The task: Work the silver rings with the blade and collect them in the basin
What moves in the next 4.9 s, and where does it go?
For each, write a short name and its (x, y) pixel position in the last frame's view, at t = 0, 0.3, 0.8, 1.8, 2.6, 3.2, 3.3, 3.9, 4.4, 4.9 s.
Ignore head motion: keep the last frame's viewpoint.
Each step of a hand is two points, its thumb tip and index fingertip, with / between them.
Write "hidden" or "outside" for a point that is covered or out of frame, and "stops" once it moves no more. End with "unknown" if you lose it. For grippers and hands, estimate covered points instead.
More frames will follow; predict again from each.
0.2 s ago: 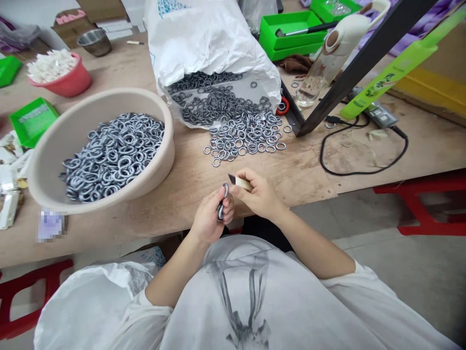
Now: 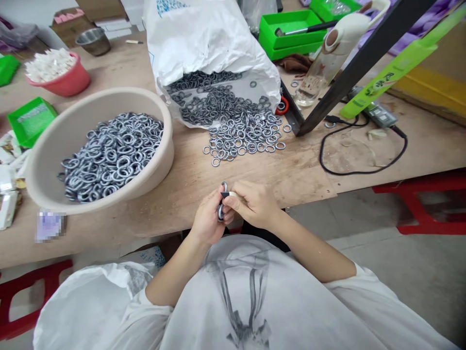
small blade with cream handle: (229, 194) (227, 197) (215, 162) (227, 196) (215, 197) (203, 147) (211, 159) (233, 171) (222, 195) (218, 153)
handful of silver rings: (221, 206) (219, 208) (195, 206) (219, 204) (206, 208) (189, 207) (194, 205) (216, 203) (214, 206) (200, 204)
single silver ring: (216, 161) (216, 161) (217, 170) (220, 188) (210, 192) hidden hidden hidden hidden hidden
single silver ring: (206, 150) (206, 150) (206, 150) (206, 150) (206, 150) (198, 163) (196, 168) (217, 188) (215, 189) hidden
left hand: (225, 185)/(224, 203) (225, 186)/(220, 206) (198, 192)/(201, 187) (220, 180)/(219, 196) (208, 187)/(212, 203) (191, 190)/(197, 187) (193, 185)/(201, 188) (220, 182)/(220, 197) (218, 184)/(219, 197) (205, 190)/(208, 185)
right hand: (225, 198)/(236, 204) (221, 200)/(235, 208) (216, 165)/(217, 163) (220, 200)/(231, 204) (210, 199)/(226, 205) (202, 153)/(205, 153) (196, 165)/(202, 170) (223, 179)/(223, 184) (217, 197)/(230, 204) (219, 155)/(222, 153)

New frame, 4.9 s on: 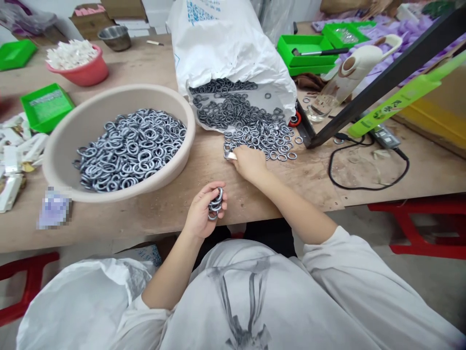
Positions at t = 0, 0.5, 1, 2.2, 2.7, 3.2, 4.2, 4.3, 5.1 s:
small blade with cream handle: (231, 156) (247, 175) (240, 194) (245, 177) (251, 178) (244, 193) (255, 155) (260, 162) (241, 185)
handful of silver rings: (215, 204) (233, 199) (232, 205) (231, 202) (240, 203) (235, 205) hidden hidden hidden
handful of silver rings: hidden hidden hidden hidden hidden hidden hidden (245, 170) (234, 192)
left hand: (222, 190)/(223, 186) (238, 183)/(235, 194) (240, 183)/(235, 195) (240, 184)/(238, 191) (248, 183)/(242, 197) (248, 188)/(240, 200) (139, 141)/(121, 120) (163, 138)/(158, 132) (237, 181)/(234, 197)
right hand: (231, 158)/(234, 156) (237, 179)/(237, 182) (235, 198)/(240, 199) (242, 182)/(244, 189) (249, 184)/(247, 190) (243, 191)/(252, 202) (250, 159)/(250, 162) (249, 163)/(249, 169) (240, 186)/(245, 197)

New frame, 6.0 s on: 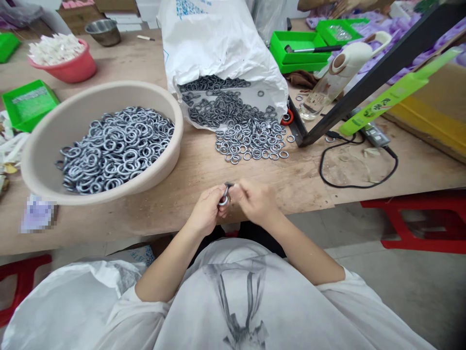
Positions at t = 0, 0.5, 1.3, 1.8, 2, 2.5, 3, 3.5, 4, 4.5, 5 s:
small blade with cream handle: (232, 186) (237, 188) (274, 165) (277, 179) (278, 182) (250, 190) (255, 184) (245, 182) (241, 181) (247, 184) (250, 189)
handful of silver rings: (224, 198) (223, 187) hidden hidden hidden (237, 190) (233, 186) (231, 187) (233, 192) (227, 184) (232, 194)
left hand: (232, 188)/(225, 205) (224, 183)/(229, 201) (217, 183)/(218, 189) (233, 236)/(236, 228) (235, 238)/(234, 236) (236, 193)/(232, 192) (230, 182)/(230, 186) (231, 191)/(231, 190) (236, 197)/(234, 197) (225, 183)/(220, 184) (236, 192)/(232, 189)
right hand: (236, 180)/(244, 193) (225, 190)/(230, 194) (263, 162)/(262, 174) (267, 176)/(264, 186) (267, 182)/(264, 192) (235, 196)/(238, 189) (238, 187)/(240, 185) (230, 186)/(231, 188) (232, 184)/(230, 191) (235, 187)/(236, 189) (235, 193)/(230, 189)

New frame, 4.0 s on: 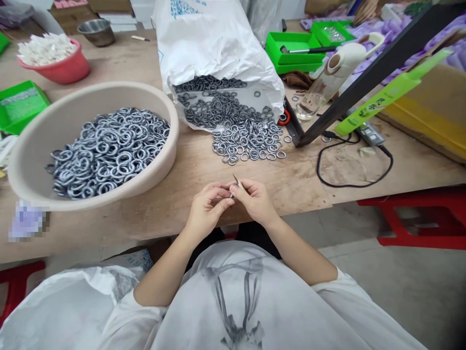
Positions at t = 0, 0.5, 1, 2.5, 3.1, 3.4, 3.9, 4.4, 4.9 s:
small blade with cream handle: (238, 183) (244, 186) (248, 191) (232, 202) (232, 203) (252, 169) (224, 159) (230, 184) (224, 198)
handful of silver rings: (230, 193) (224, 186) (229, 196) (227, 194) (227, 196) (226, 203) (203, 195) (212, 193) (216, 198)
left hand: (234, 199)/(231, 199) (222, 185)/(217, 186) (233, 194)/(229, 191) (233, 191)/(227, 194) (232, 190)/(226, 191) (230, 194)/(226, 195) (204, 193)/(207, 187) (213, 184)/(213, 198) (217, 184)/(214, 201)
right hand: (229, 186)/(227, 193) (232, 189)/(233, 191) (232, 196)/(227, 191) (227, 209)/(238, 211) (226, 209)/(238, 213) (242, 177)/(250, 190) (227, 160)/(226, 159) (212, 190)/(219, 189) (216, 206)/(233, 212)

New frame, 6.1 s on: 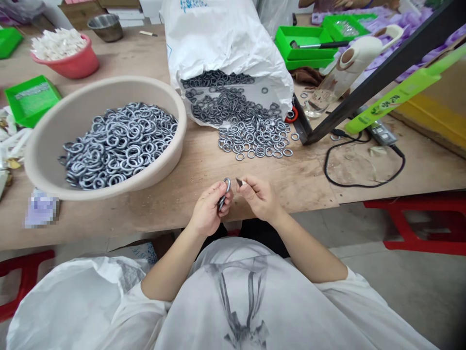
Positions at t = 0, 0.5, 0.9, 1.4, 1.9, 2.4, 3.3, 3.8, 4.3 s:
small blade with cream handle: (241, 183) (235, 194) (243, 159) (237, 171) (239, 185) (232, 197) (241, 178) stops
handful of silver rings: (224, 195) (226, 199) (225, 206) (218, 197) (221, 207) (221, 205) hidden hidden hidden
single silver ring: (240, 157) (240, 157) (234, 168) (226, 183) (231, 189) (229, 190) hidden hidden hidden
left hand: (231, 184)/(227, 196) (233, 191)/(227, 198) (233, 198)/(230, 207) (217, 179)/(223, 188) (235, 189)/(229, 201) (229, 186)/(224, 196) unknown
right hand: (237, 184)/(236, 194) (232, 196)/(243, 206) (236, 163)/(240, 164) (228, 174)/(229, 182) (228, 189)/(229, 188) (229, 202)/(236, 209) (241, 179)/(243, 188) (238, 181)/(241, 189) (238, 181)/(239, 187)

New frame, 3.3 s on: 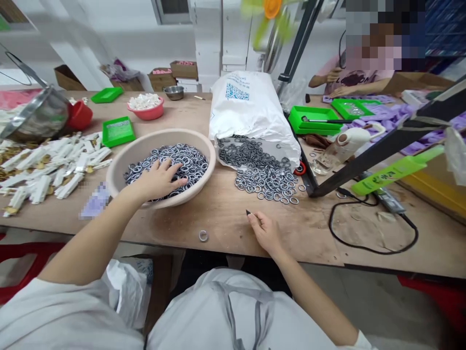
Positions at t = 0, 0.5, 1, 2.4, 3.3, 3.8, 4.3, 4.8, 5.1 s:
small blade with cream handle: (250, 214) (248, 215) (248, 216) (248, 214) hidden hidden (258, 194) (257, 205) (259, 205)
single silver ring: hidden hidden hidden hidden hidden hidden (245, 199) (244, 210) (242, 212)
right hand: (249, 215)/(250, 224) (247, 216)/(248, 224) (246, 216)/(246, 221) (246, 214)/(247, 221) (267, 181)/(266, 186) (268, 170)/(265, 171) (256, 193)/(252, 193) (245, 204)/(248, 212) (248, 203)/(246, 210)

